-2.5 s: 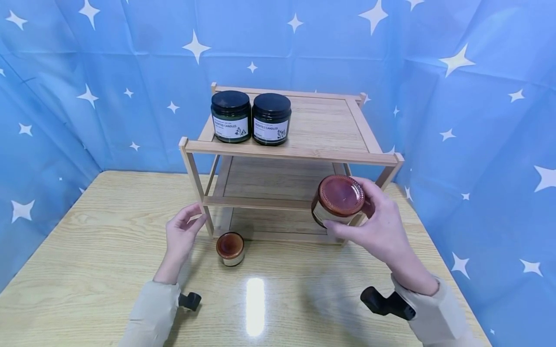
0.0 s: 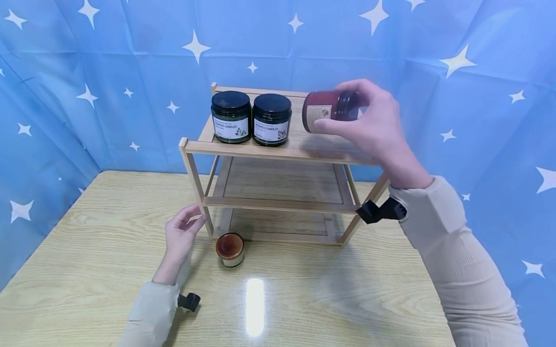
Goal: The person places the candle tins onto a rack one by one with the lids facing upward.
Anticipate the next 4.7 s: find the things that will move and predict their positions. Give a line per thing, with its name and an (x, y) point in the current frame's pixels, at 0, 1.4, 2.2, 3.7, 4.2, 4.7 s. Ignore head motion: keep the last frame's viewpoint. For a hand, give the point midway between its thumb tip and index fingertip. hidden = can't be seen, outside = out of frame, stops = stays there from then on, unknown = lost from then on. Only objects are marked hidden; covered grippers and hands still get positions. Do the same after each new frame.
amber glass candle jar with tan label: (330, 112) (311, 122) stops
right hand: (332, 108) (310, 111) (327, 110) (292, 206) (278, 224) (270, 235)

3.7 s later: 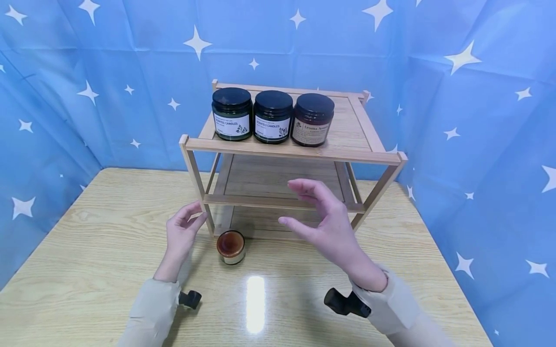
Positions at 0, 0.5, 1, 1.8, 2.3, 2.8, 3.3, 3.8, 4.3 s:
right hand: (293, 204) (279, 222) (270, 233) (253, 244) (251, 246) (245, 249) (241, 250) (237, 250) (236, 251)

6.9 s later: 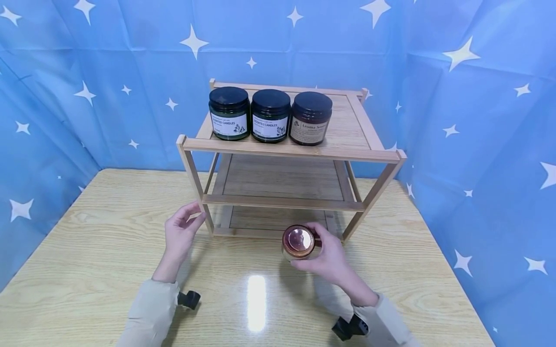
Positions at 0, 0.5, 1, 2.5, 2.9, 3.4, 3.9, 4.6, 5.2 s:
amber glass candle jar with tan label: (299, 244) (317, 238) (335, 231) (373, 194) (385, 182) (395, 163) (404, 133) (387, 114) (363, 118)
right hand: (304, 246) (320, 240) (337, 233) (376, 198) (387, 185) (397, 163) (406, 132) (395, 113) (374, 108)

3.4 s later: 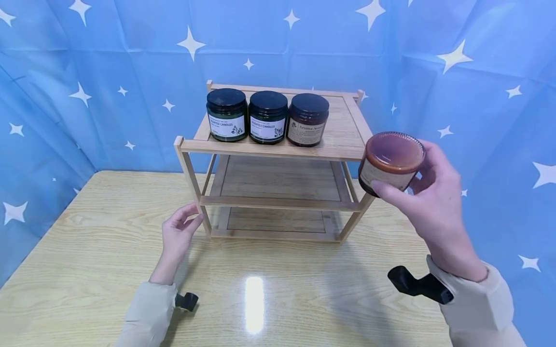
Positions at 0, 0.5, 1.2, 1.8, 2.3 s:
amber glass candle jar with tan label: (391, 164) (399, 134) (383, 116) (359, 119) (353, 120)
right hand: (392, 163) (401, 133) (391, 114) (370, 109) (356, 108)

